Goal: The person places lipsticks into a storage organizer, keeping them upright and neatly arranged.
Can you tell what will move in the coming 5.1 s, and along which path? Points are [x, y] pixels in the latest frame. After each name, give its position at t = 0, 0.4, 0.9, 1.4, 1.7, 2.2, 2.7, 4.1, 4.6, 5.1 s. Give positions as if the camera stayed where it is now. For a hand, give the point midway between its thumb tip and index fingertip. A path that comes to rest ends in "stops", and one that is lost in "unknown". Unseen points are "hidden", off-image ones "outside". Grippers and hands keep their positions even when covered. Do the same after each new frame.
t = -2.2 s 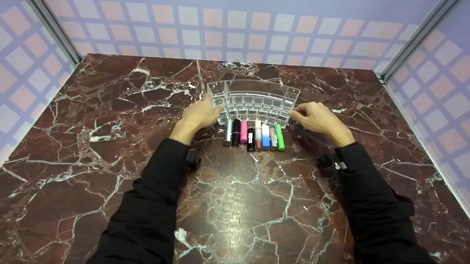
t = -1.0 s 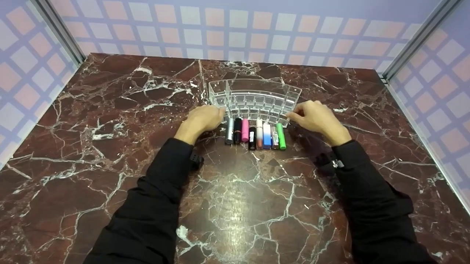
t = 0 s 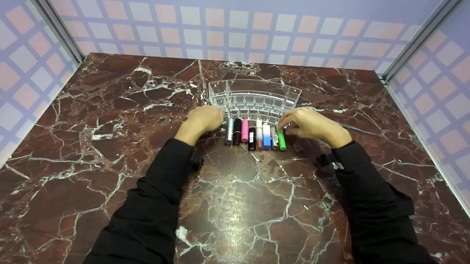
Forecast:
green lipstick tube: [281, 137] [283, 139] [285, 140] [289, 142] [288, 136] [279, 111] [270, 107] [267, 103] stops
left hand: [217, 113] [218, 112] [217, 112] [218, 113] [218, 111] [227, 101] [255, 108] [247, 102] [249, 109] [250, 113]
right hand: [280, 129] [280, 131] [282, 133] [286, 137] [288, 133] [280, 111] [272, 108] [270, 106] [269, 105] [272, 99]

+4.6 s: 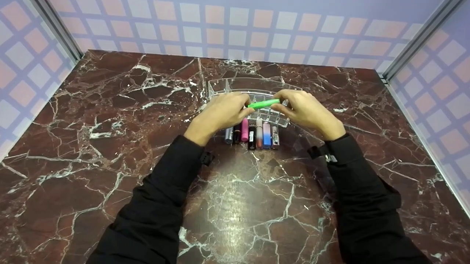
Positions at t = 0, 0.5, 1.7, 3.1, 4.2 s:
green lipstick tube: [265, 103] [265, 104] [268, 113] [267, 114] [284, 100]
left hand: [249, 107] [251, 112] [259, 128] [259, 130] [247, 114]
right hand: [270, 103] [272, 98] [270, 102] [266, 102] [286, 85]

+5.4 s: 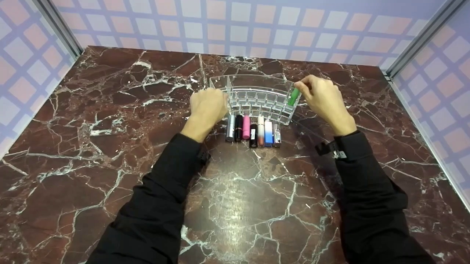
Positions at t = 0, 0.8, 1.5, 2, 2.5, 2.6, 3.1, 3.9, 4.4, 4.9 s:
left hand: [219, 99] [211, 105] [211, 105] [210, 105] [212, 103] [213, 103] [211, 105] [214, 104] [219, 101] [228, 115]
right hand: [295, 82] [293, 86] [292, 87] [294, 89] [296, 106] [297, 107] [289, 114] stops

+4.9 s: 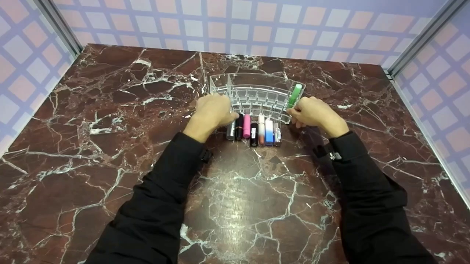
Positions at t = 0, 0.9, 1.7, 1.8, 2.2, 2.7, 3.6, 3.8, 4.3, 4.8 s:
silver lipstick tube: [231, 128] [230, 131] [228, 132] [227, 132] [227, 133] [232, 125] [248, 108] [254, 109] [262, 108] [262, 108]
left hand: [228, 114] [226, 118] [224, 122] [225, 122] [226, 123] [231, 114] [242, 96] [246, 97] [253, 100] [259, 98]
right hand: [288, 115] [288, 114] [288, 115] [288, 115] [288, 115] [288, 114] [275, 107] [269, 109] [263, 119] [266, 122]

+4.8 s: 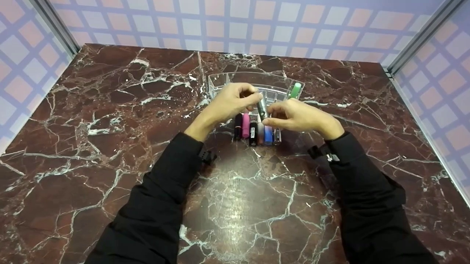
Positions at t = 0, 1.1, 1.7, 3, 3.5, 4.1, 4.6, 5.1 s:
silver lipstick tube: [261, 107] [262, 107] [262, 108] [247, 86] [231, 78] [225, 78] [224, 81] [222, 84]
left hand: [258, 97] [261, 91] [262, 92] [245, 71] [230, 69] [224, 70] [222, 74] [221, 79]
right hand: [265, 121] [262, 121] [263, 122] [271, 116] [283, 114] stops

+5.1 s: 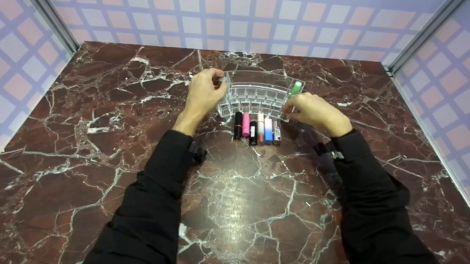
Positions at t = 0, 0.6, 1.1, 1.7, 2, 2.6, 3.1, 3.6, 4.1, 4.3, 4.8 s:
left hand: [221, 77] [222, 78] [221, 79] [220, 101] [226, 110] stops
right hand: [283, 113] [283, 114] [284, 114] [284, 114] [283, 114] [284, 114] [276, 121] [279, 124] stops

